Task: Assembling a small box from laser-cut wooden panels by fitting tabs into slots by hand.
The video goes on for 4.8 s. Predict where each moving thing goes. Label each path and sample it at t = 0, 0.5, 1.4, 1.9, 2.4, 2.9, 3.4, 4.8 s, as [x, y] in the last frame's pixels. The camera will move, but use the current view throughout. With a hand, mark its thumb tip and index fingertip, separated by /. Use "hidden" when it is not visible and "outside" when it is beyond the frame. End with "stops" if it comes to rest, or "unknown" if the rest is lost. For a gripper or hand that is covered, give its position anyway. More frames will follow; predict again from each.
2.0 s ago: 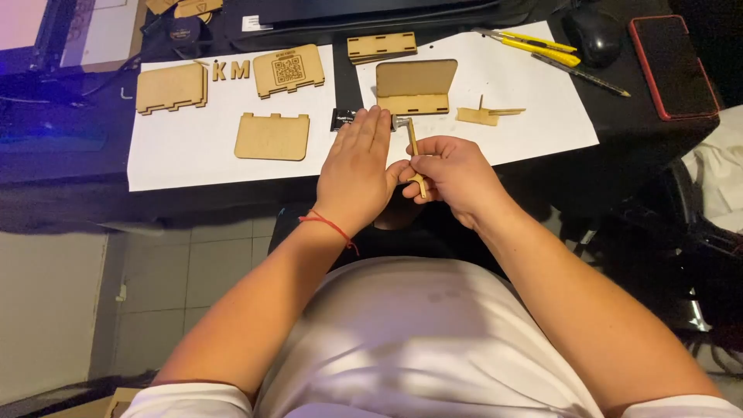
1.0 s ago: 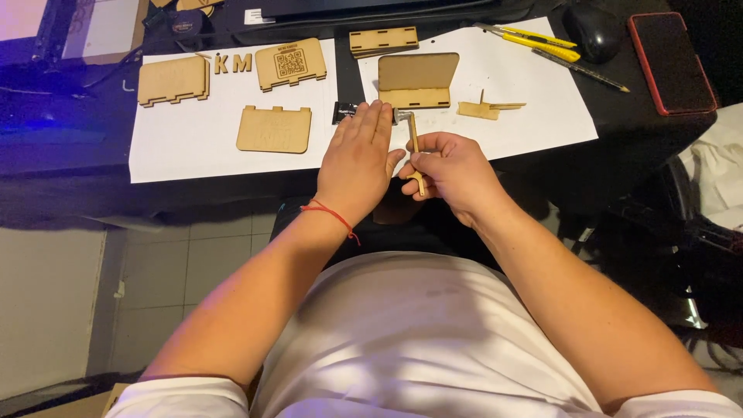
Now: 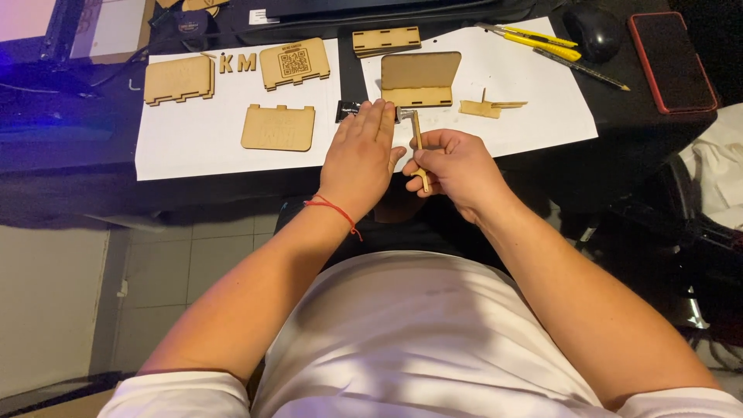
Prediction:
thin wooden glue applicator stick: [419, 150] [422, 150] [422, 145] [430, 124] [446, 131] [456, 157] [470, 165] [468, 205]
wooden panel with three tabs: [279, 128] [279, 128] [279, 128] [279, 128] [279, 128] [278, 125] [282, 135] [368, 206]
left hand: [404, 147]/[388, 106] [404, 149]/[389, 105] [404, 162]/[391, 105] [410, 166]/[391, 106] [339, 124]/[302, 82] [304, 142]/[232, 99] [265, 119]/[249, 105] [368, 234]/[358, 243]
right hand: [416, 154]/[413, 146] [418, 154]/[414, 144] [419, 148]/[413, 138] [426, 130]/[420, 113] [446, 147]/[435, 122] [458, 168]/[443, 148] [472, 178]/[463, 161] [501, 215]/[471, 196]

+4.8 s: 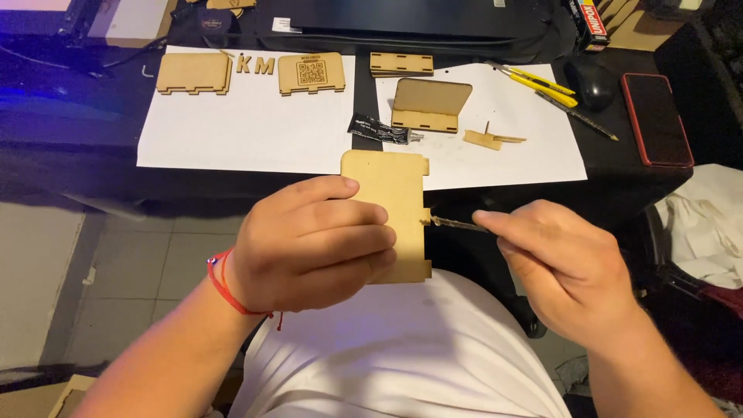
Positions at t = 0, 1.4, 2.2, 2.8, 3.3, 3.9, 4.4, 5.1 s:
thin wooden glue applicator stick: [476, 228] [480, 237] [508, 214] [505, 198] [516, 212] [529, 199] [485, 245] [532, 255]
wooden panel with three tabs: [385, 217] [393, 238] [399, 250] [399, 260] [403, 265] [404, 265] [426, 256] [411, 212]
left hand: [386, 243]/[375, 251] [383, 280]/[380, 288] [387, 296]/[381, 299] [389, 307]/[383, 310] [386, 316]/[387, 316] [384, 315]/[385, 315] [408, 302]/[385, 314] [389, 269]/[405, 272]
right hand: [506, 240]/[481, 219] [527, 238]/[487, 224] [535, 222]/[509, 206] [536, 191]/[516, 188] [558, 197]/[532, 200] [552, 195]/[546, 188] [495, 253]/[482, 235] [551, 247]/[543, 237]

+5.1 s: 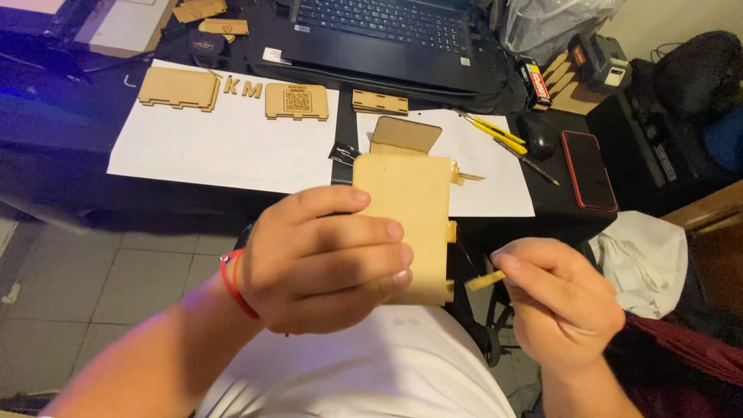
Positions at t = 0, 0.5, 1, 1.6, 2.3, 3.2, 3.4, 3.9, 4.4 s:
thin wooden glue applicator stick: [495, 276] [491, 277] [500, 284] [498, 266] [543, 241] [490, 254] [498, 242] [474, 280] [476, 272]
wooden panel with three tabs: [403, 230] [412, 214] [414, 213] [418, 216] [417, 223] [420, 267] [420, 271] [417, 275] [418, 281]
left hand: [384, 277]/[395, 282] [392, 263]/[405, 265] [386, 261]/[409, 264] [382, 271]/[416, 267] [414, 213]/[405, 190] [416, 190]/[438, 219] [424, 194]/[448, 220] [426, 199]/[426, 243] [432, 204]/[432, 246]
right hand: [510, 270]/[504, 260] [536, 267]/[506, 266] [544, 277]/[520, 270] [539, 256]/[514, 256] [558, 243]/[563, 236] [511, 258]/[504, 248] [526, 245]/[516, 237] [513, 289]/[493, 278] [499, 285]/[477, 264]

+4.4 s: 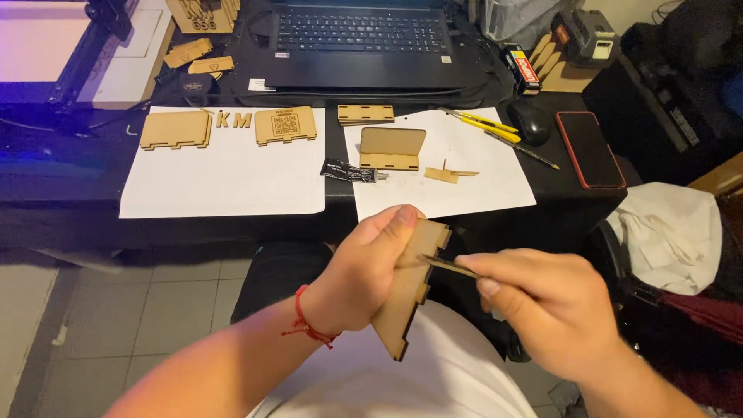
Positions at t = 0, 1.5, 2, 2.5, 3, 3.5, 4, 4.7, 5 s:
thin wooden glue applicator stick: [462, 271] [469, 259] [457, 286] [449, 206] [397, 209] stops
wooden panel with three tabs: [405, 286] [402, 284] [402, 285] [327, 145] [362, 172] [367, 194] stops
left hand: [410, 209]/[416, 250] [409, 209]/[416, 249] [407, 208]/[414, 247] [307, 112]/[327, 132] [333, 140]/[353, 144] [361, 150]/[360, 176] [358, 154]/[357, 179] stops
right hand: [485, 281]/[462, 262] [505, 267]/[488, 258] [493, 305]/[471, 284] [462, 218]/[453, 207] [397, 212]/[396, 208] stops

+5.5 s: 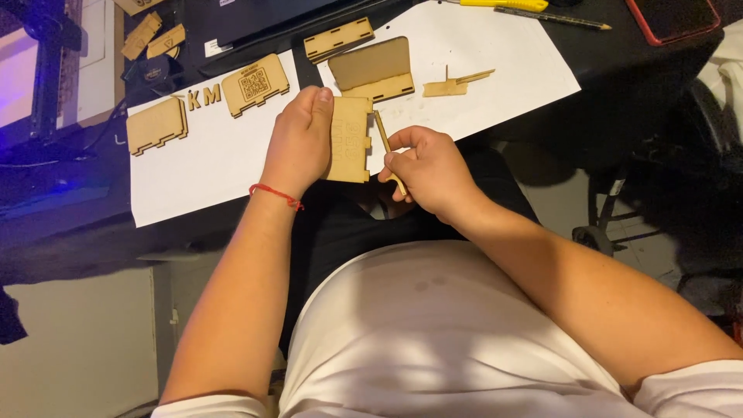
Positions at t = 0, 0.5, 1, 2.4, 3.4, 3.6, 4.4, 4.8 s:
thin wooden glue applicator stick: [388, 151] [416, 111] [491, 72] [435, 167] [455, 194] [458, 185] [427, 203] [417, 220]
wooden panel with three tabs: [346, 139] [336, 136] [326, 129] [352, 193] [368, 193] [371, 193] [374, 172] [371, 168]
left hand: [319, 92]/[330, 120] [308, 94]/[326, 117] [295, 77]/[314, 81] [320, 96]/[347, 147] [350, 126]/[329, 171] [352, 121]/[339, 165] [340, 79]/[389, 91] [351, 81]/[394, 99]
right hand: [389, 157]/[387, 148] [418, 115]/[410, 106] [498, 98]/[494, 68] [476, 171]/[439, 157] [502, 173]/[465, 184] [504, 164]/[470, 175] [460, 191]/[438, 205] [465, 233]/[432, 224]

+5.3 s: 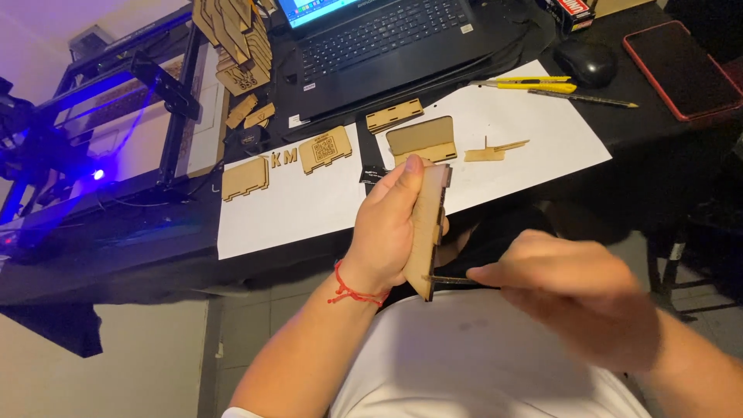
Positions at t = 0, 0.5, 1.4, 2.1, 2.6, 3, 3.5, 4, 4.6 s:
thin wooden glue applicator stick: [467, 281] [470, 269] [427, 292] [462, 256] [447, 261] [472, 250] [431, 263] [480, 250] [475, 259]
wooden panel with three tabs: [425, 230] [425, 230] [388, 210] [401, 197] [402, 199] [397, 196] [403, 199] [393, 199] [394, 201]
left hand: [412, 157]/[435, 186] [419, 157]/[432, 196] [379, 131]/[402, 171] [376, 143]/[397, 183] [383, 147]/[393, 193] [373, 145]/[394, 181] [377, 145]/[394, 191] [367, 146]/[384, 184] [370, 149]/[382, 191]
right hand: [506, 288]/[473, 273] [498, 275]/[465, 264] [478, 299]/[440, 285] [518, 246]/[477, 250] [502, 260]/[457, 257] [526, 245]/[488, 244] [477, 261]/[443, 247] [523, 243]/[506, 241] [515, 246]/[486, 245]

